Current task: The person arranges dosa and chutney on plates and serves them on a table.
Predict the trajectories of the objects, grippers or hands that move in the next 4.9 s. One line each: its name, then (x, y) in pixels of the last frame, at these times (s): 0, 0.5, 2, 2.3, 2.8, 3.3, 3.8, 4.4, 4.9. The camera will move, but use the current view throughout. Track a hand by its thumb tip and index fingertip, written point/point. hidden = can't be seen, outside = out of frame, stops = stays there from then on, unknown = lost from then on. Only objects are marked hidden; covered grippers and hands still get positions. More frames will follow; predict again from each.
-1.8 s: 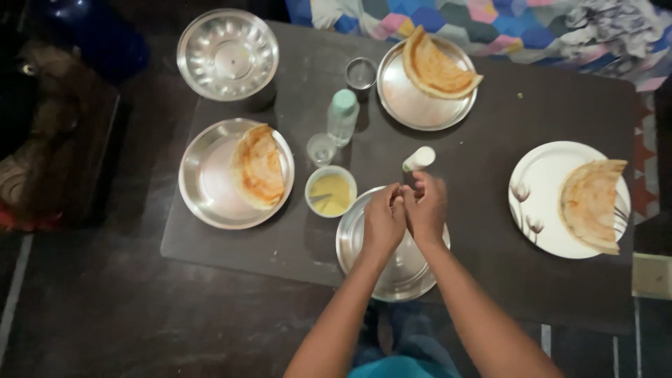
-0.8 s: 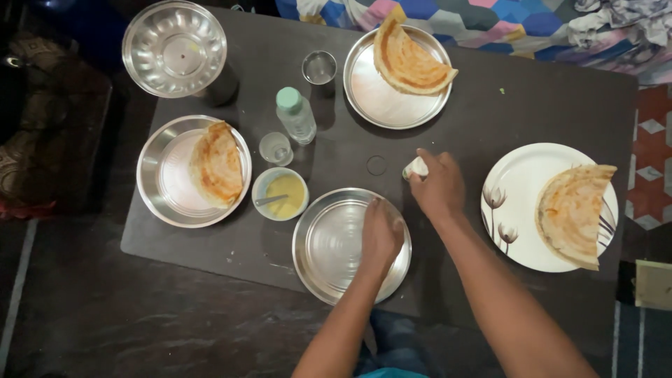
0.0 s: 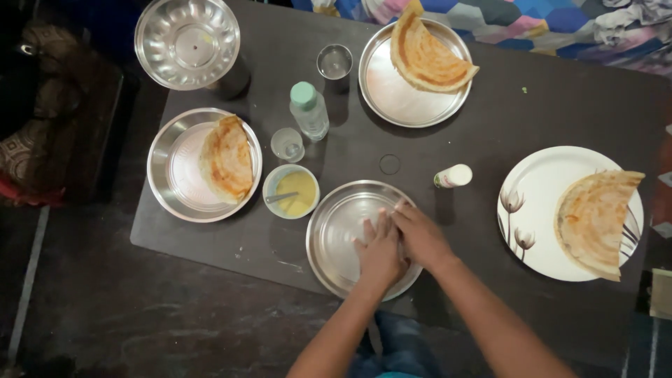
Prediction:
empty round steel plate: (364, 240) (379, 207) (367, 189) stops
clear plastic water bottle: (311, 117) (311, 117) (314, 117) (360, 109) (519, 126) (520, 127) (524, 126) (507, 119) (507, 119)
mint green bottle cap: (303, 94) (303, 94) (311, 97) (361, 84) (527, 102) (525, 107) (538, 107) (549, 101) (549, 101)
left hand: (406, 261)/(391, 216) (392, 222)/(397, 185) (329, 104)/(305, 89) (386, 94)/(361, 68) (549, 117)/(535, 95) (541, 120)/(534, 99) (548, 134)/(538, 103) (443, 175)/(428, 154) (277, 202)/(262, 178)
right hand: (401, 231)/(393, 215) (402, 206)/(403, 182) (317, 118)/(319, 102) (364, 112)/(371, 81) (510, 135)/(524, 101) (516, 135)/(525, 111) (521, 150)/(551, 129) (415, 171)/(417, 153) (298, 202)/(300, 179)

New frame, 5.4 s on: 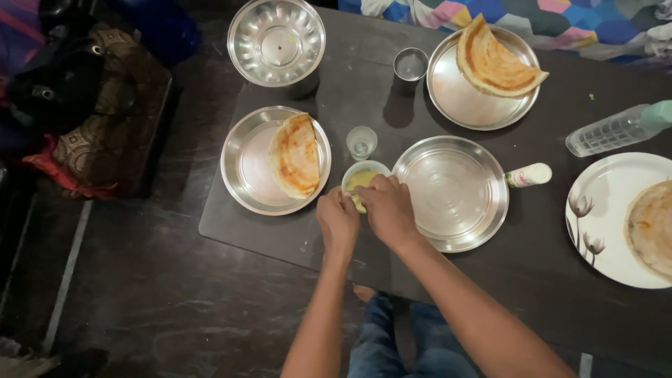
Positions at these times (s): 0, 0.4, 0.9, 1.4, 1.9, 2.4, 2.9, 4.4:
small chutney cup: (364, 184) (367, 189) (446, 208) (552, 238) (532, 229) (526, 217) (529, 218) (606, 218)
steel spoon: (355, 195) (402, 201) (479, 210) (598, 249) (575, 234) (555, 221) (551, 219) (623, 233)
left hand: (347, 195)/(347, 194) (353, 206)/(355, 197) (426, 217)/(421, 195) (532, 233)/(526, 224) (512, 231)/(510, 222) (528, 251)/(503, 199) (554, 250)/(542, 220) (597, 245)/(613, 188)
right hand: (364, 202)/(355, 194) (360, 201)/(358, 196) (489, 213)/(493, 209) (612, 251)/(613, 249) (584, 233)/(580, 229) (564, 222)/(565, 219) (569, 221)/(563, 220) (649, 236)/(638, 234)

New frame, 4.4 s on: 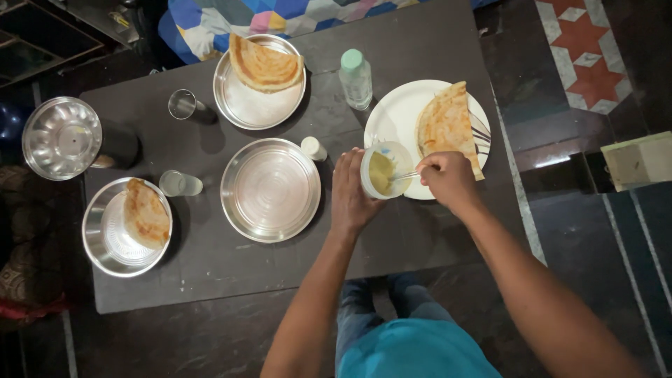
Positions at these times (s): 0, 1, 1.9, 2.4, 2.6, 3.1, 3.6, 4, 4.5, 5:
small chutney cup: (385, 170) (374, 168) (367, 170) (361, 172) (362, 171) (362, 173) (361, 171) (360, 172) (357, 168) (359, 166)
steel spoon: (404, 175) (400, 169) (398, 171) (393, 170) (393, 169) (393, 170) (391, 171) (404, 154) (415, 148) (402, 154)
left hand: (389, 195)/(361, 151) (386, 195)/(351, 154) (383, 192)/(342, 156) (373, 199)/(348, 181) (373, 201)/(346, 184) (374, 202)/(348, 188) (371, 197)/(347, 185) stops
right hand: (423, 169)/(418, 170) (433, 167)/(430, 169) (427, 167)/(424, 170) (425, 166)/(421, 168) (425, 166)/(421, 168) (424, 166)/(420, 169) (421, 168)/(418, 169) (439, 156)/(435, 154) (444, 155)/(441, 154) (421, 163)/(420, 160)

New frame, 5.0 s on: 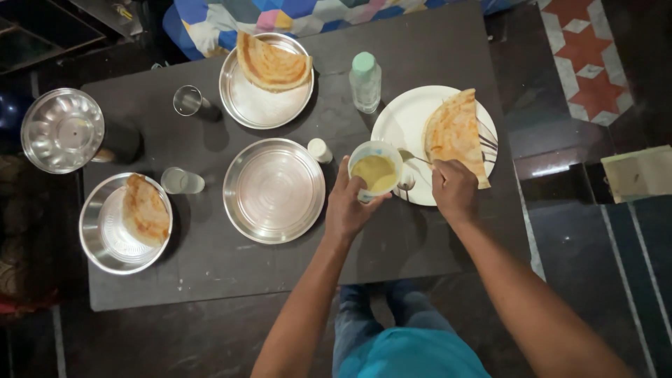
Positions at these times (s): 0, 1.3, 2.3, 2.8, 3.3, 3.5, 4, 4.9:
steel spoon: (417, 159) (397, 173) (399, 171) (427, 152) (421, 158) (419, 159) (432, 158) (400, 178)
left hand: (387, 199)/(362, 186) (390, 198)/(370, 183) (390, 196)/(371, 174) (388, 199)/(366, 187) (388, 197)/(364, 185) (388, 196)/(365, 185) (389, 198)/(364, 187) (393, 203)/(374, 189)
right hand: (436, 169)/(435, 166) (415, 167)/(413, 169) (428, 172)/(423, 173) (459, 159)/(457, 160) (447, 167)/(446, 160) (439, 173)/(437, 166) (457, 171)/(455, 170) (418, 175)/(416, 174)

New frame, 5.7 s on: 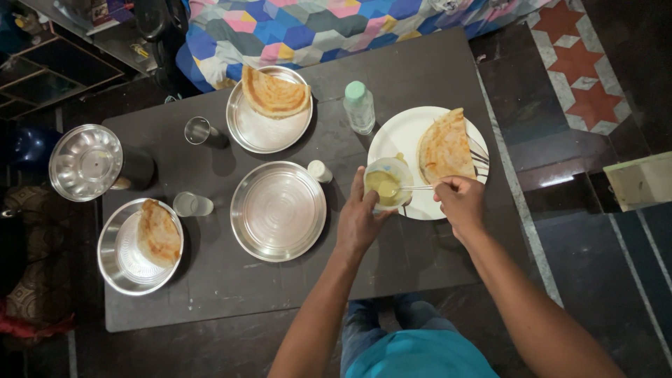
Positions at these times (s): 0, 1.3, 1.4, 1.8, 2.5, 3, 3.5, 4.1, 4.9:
small chutney cup: (387, 184) (380, 185) (381, 185) (381, 185) (380, 186) (378, 188) (373, 190) (361, 198) (364, 210)
steel spoon: (411, 188) (426, 164) (424, 166) (420, 165) (420, 173) (368, 187) (373, 195) (362, 198) (360, 193)
left hand: (395, 211)/(377, 194) (388, 211)/(368, 198) (390, 212)/(368, 201) (391, 211)/(368, 200) (390, 210)/(368, 199) (386, 213)/(365, 207) (382, 217)/(359, 209) (371, 219)/(349, 215) (354, 175)/(339, 157)
right hand: (437, 187)/(433, 188) (454, 171)/(451, 172) (448, 172)/(443, 171) (444, 175)/(443, 171) (452, 177)/(449, 175) (386, 198)/(382, 191) (391, 195)/(389, 193) (370, 197)/(378, 173) (367, 150)/(388, 116)

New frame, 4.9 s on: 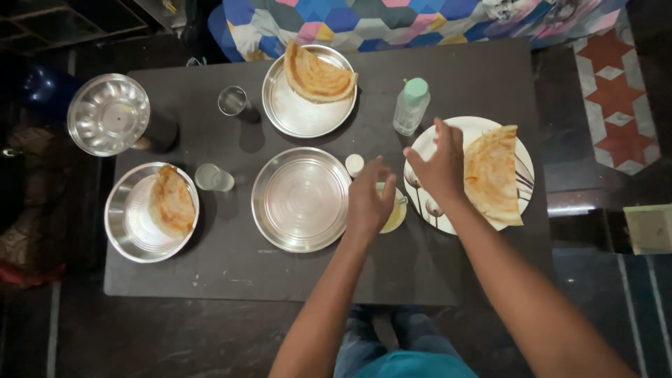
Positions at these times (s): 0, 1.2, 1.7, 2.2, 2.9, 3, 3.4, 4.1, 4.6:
clear plastic water bottle: (410, 110) (383, 153) (365, 201) (352, 203) (347, 217) (343, 219) (343, 217) (347, 215) (341, 220)
mint green bottle cap: (416, 89) (390, 128) (363, 194) (354, 194) (349, 219) (339, 219) (340, 216) (380, 210) (383, 212)
left hand: (392, 178)/(379, 157) (416, 158)/(386, 123) (398, 212)/(375, 174) (377, 221)/(349, 179) (369, 227)/(346, 195) (366, 230)/(345, 196) (363, 225)/(341, 196) (358, 226)/(339, 197) (355, 233)/(344, 198)
right hand: (407, 152)/(435, 120) (368, 131)/(403, 125) (360, 207)/(346, 183) (351, 221)/(355, 182) (370, 225)/(330, 222) (357, 246)/(309, 211) (357, 228)/(321, 212) (381, 231)/(376, 196) (381, 231)/(380, 198)

